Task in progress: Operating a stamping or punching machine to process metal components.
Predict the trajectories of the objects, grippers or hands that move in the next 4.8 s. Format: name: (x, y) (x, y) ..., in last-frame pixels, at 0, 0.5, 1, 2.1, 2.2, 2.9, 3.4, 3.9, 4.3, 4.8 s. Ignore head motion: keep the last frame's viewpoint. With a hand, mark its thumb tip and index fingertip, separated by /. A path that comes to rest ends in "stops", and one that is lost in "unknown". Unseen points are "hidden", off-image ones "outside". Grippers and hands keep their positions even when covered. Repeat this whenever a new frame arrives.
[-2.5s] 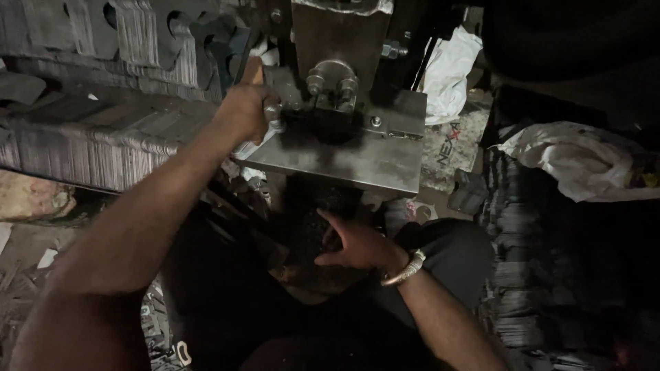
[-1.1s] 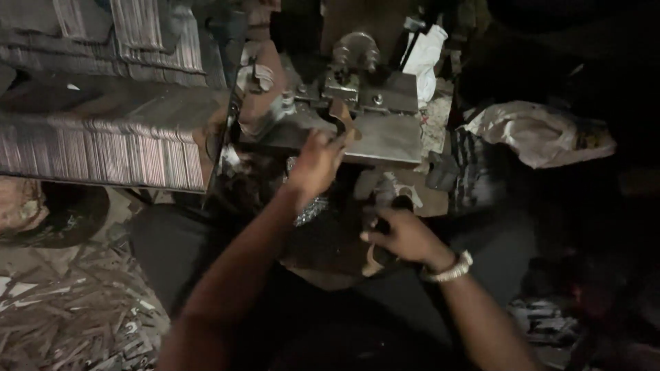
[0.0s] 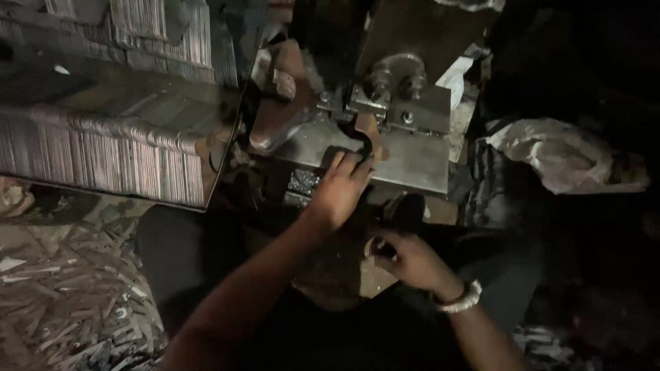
rusty notched metal plate: (373, 144) (370, 144) (368, 163) hidden hidden (449, 144) (440, 121) (434, 128) stops
rusty notched metal plate: (299, 95) (299, 95) (299, 95) (428, 135) (439, 160) (379, 142) (377, 140) (376, 138) (376, 158) (369, 146)
left hand: (366, 176)/(370, 156) (369, 177)/(371, 155) (371, 184)/(364, 151) (425, 179)/(434, 161) (424, 197)/(434, 180) (373, 173)/(376, 154) (373, 174)/(375, 159) (371, 177)/(371, 161) (309, 130)/(306, 104) (289, 119)/(291, 93)
right hand: (371, 258)/(367, 232) (388, 186)/(386, 159) (372, 182)/(365, 162) (472, 165)/(458, 170) (464, 180)/(457, 177) (455, 134)/(454, 139) (436, 120)/(444, 115) (377, 172)/(369, 145) (381, 149)/(369, 164) (374, 132)/(364, 142)

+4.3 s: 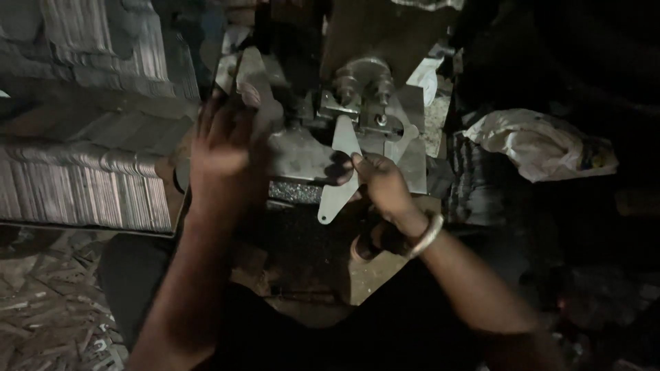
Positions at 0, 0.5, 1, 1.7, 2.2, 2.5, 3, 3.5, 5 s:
rusty notched metal plate: (351, 167) (344, 155) (356, 179) (419, 128) (409, 133) (409, 133) (409, 133) (409, 133) hidden
notched steel plate: (267, 105) (266, 102) (348, 162) (349, 153) (349, 156) (344, 182) (346, 158) (349, 170) (410, 133)
notched steel plate: hidden hidden (267, 110) (267, 110) (267, 110) (267, 110) (266, 107) (341, 159) (344, 179)
left hand: (276, 146)/(270, 120) (254, 136)/(254, 109) (333, 199)/(339, 177) (344, 184)/(345, 163) (343, 189)/(343, 168) (298, 160)/(296, 140) (253, 137)/(253, 115) (321, 196)/(330, 171) (335, 198)/(331, 170)
right hand: (355, 157)/(344, 173) (348, 140)/(338, 150) (362, 160)/(360, 165) (415, 122)/(423, 114) (353, 184)/(343, 156) (350, 182)/(347, 187) (349, 142)/(338, 152) (353, 147)/(348, 156) (351, 191)/(350, 176)

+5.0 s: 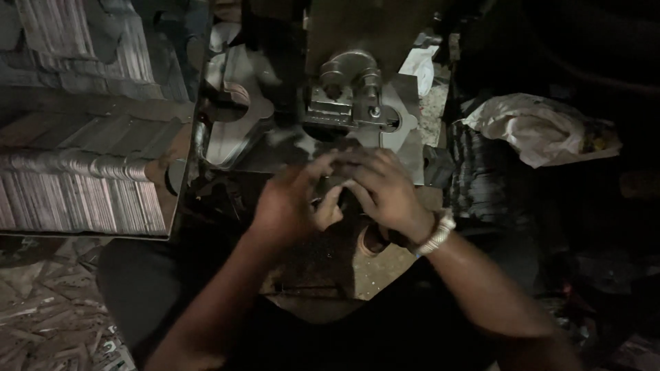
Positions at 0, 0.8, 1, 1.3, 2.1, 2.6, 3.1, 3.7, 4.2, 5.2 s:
notched steel plate: (340, 170) (340, 153) (353, 175) (407, 135) (407, 120) (407, 120) (407, 120) hidden hidden hidden
notched steel plate: (257, 106) (275, 109) (335, 155) (346, 145) (345, 146) (344, 159) (341, 152) (401, 152) (412, 132) (406, 121)
notched steel plate: hidden hidden (258, 106) (258, 106) (258, 106) (258, 106) (256, 108) (351, 155) (341, 157) (342, 148)
left hand: (331, 189)/(326, 161) (273, 158)/(279, 136) (319, 186)/(324, 161) (341, 182)/(340, 156) (342, 187)/(341, 165) (245, 145)/(235, 114) (241, 137)/(242, 115) (342, 189)/(346, 171) (340, 189)/(340, 167) (341, 184)/(339, 167)
right hand: (348, 181)/(346, 167) (344, 140)/(336, 145) (361, 160)/(355, 163) (418, 133)/(417, 134) (353, 179)/(342, 148) (345, 139)/(337, 158) (342, 133)/(335, 144) (404, 143)/(400, 148) (417, 118)/(415, 128) (349, 181)/(337, 155)

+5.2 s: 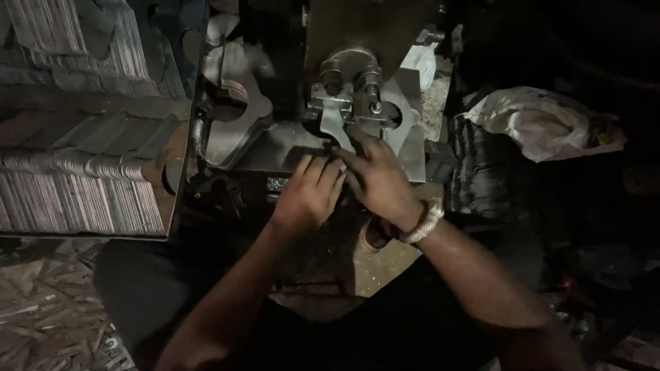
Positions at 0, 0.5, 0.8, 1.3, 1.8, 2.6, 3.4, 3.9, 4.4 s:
notched steel plate: (342, 142) (343, 151) (343, 148) (350, 170) (412, 121) (410, 115) (410, 115) (410, 115) hidden
notched steel plate: (256, 105) (256, 105) (257, 99) (343, 151) (345, 146) (343, 143) (342, 147) (348, 166) (408, 114)
notched steel plate: hidden hidden hidden (255, 103) (255, 103) (255, 103) (255, 105) (337, 154) (345, 145)
left hand: (341, 180)/(340, 162) (243, 136)/(236, 109) (244, 136)/(241, 109) (328, 189)/(334, 163) (340, 181)/(341, 152) (341, 189)/(339, 165) (246, 131)/(239, 110) (320, 189)/(323, 164) (339, 180)/(339, 154)
right hand: (349, 177)/(337, 150) (347, 134)/(337, 146) (345, 130)/(336, 140) (359, 146)/(358, 153) (414, 107)/(417, 103) (348, 179)/(340, 154) (343, 131)/(334, 141) (357, 147)/(352, 149) (412, 111)/(418, 106)

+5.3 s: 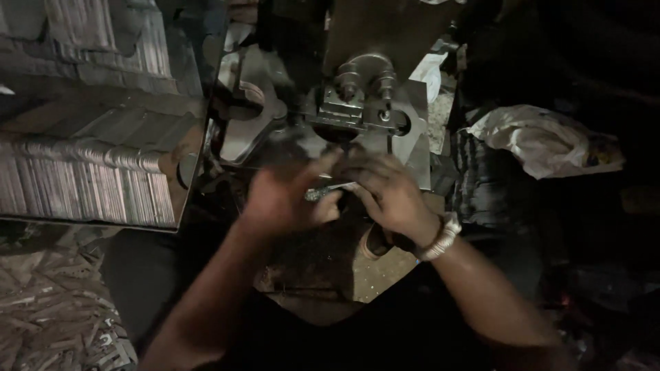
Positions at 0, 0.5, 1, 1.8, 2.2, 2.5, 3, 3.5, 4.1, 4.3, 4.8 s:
notched steel plate: (343, 173) (348, 152) (350, 151) (416, 128) (417, 120) (417, 120) (417, 120) (417, 120) hidden hidden hidden
notched steel plate: (271, 106) (269, 105) (318, 141) (354, 150) (352, 150) (353, 147) (347, 155) (348, 155) (405, 157) (416, 136) (414, 123)
notched steel plate: hidden hidden (269, 106) (269, 106) (269, 106) (269, 106) (269, 106) (271, 103) (351, 152) stops
left hand: (331, 191)/(329, 156) (265, 137)/(252, 111) (300, 166)/(305, 148) (346, 181)/(347, 157) (346, 182)/(347, 158) (348, 186)/(346, 164) (254, 142)/(248, 126) (261, 141)/(263, 120) (342, 188)/(344, 163) stops
right hand: (352, 185)/(346, 169) (351, 135)/(343, 146) (351, 135)/(342, 143) (419, 116)/(424, 112) (389, 141)/(390, 129) (355, 181)/(345, 151) (351, 138)/(341, 149) (350, 136)/(339, 145) (411, 146)/(411, 148) (423, 129)/(426, 126) (417, 132)/(419, 120)

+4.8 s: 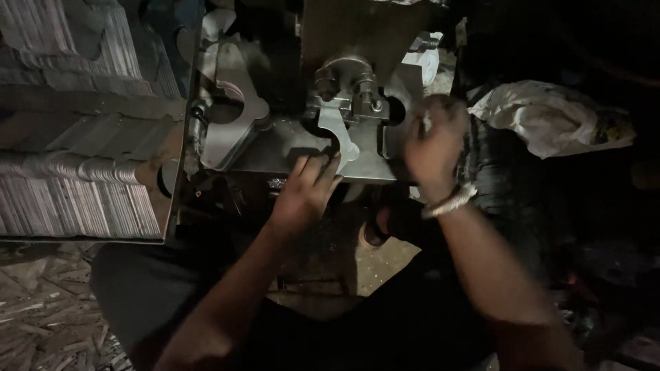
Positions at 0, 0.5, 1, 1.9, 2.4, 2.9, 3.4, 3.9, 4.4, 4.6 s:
notched steel plate: (345, 147) (333, 173) (342, 147) (385, 149) (410, 117) (413, 113) (413, 113) (413, 113) (413, 113) hidden
notched steel plate: (252, 106) (252, 106) (253, 103) (338, 148) (345, 146) (343, 138) (344, 159) (340, 148) (378, 161) (415, 134)
notched steel plate: hidden hidden hidden (251, 108) (251, 108) (251, 108) (251, 108) (256, 106) (342, 153) (344, 149)
left hand: (339, 181)/(338, 155) (319, 183)/(317, 150) (241, 139)/(234, 106) (315, 187)/(325, 164) (341, 179)/(342, 155) (338, 183)/(340, 159) (246, 144)/(238, 116) (254, 144)/(253, 127) (330, 186)/(329, 159) (338, 184)/(337, 156)
right hand: (414, 122)/(415, 108) (345, 185)/(342, 169) (342, 128)/(332, 141) (392, 146)/(388, 149) (415, 110)/(424, 102) (356, 173)/(343, 142) (344, 146)/(334, 157) (343, 132)/(333, 141) (387, 152)/(384, 149) (423, 124)/(426, 121)

